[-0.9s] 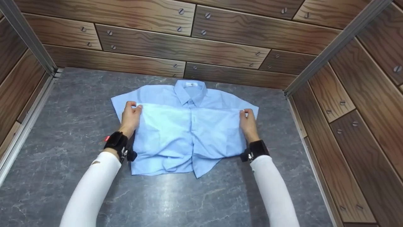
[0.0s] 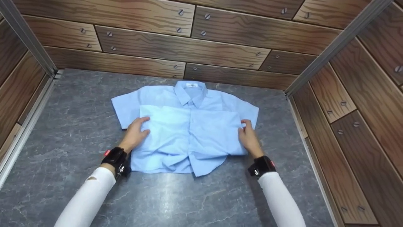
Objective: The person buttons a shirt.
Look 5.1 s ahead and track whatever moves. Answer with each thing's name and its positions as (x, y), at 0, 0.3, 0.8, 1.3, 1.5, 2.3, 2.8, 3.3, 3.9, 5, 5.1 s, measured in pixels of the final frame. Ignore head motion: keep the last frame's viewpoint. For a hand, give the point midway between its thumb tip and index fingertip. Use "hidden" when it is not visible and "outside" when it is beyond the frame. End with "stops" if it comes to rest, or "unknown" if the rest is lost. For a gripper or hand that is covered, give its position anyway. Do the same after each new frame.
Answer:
light blue short-sleeved shirt: (190, 129) (190, 128) (190, 128) (191, 129) (190, 131) (189, 138) (190, 138) (191, 139) (189, 144) stops
left hand: (156, 127) (160, 129) (187, 163) (185, 159) (188, 165) (190, 175) (192, 186) (195, 142) (189, 148) (195, 139) (196, 139)
right hand: (246, 128) (244, 127) (211, 166) (212, 164) (214, 171) (227, 192) (216, 150) (199, 133) (205, 137) (197, 141) (198, 140)

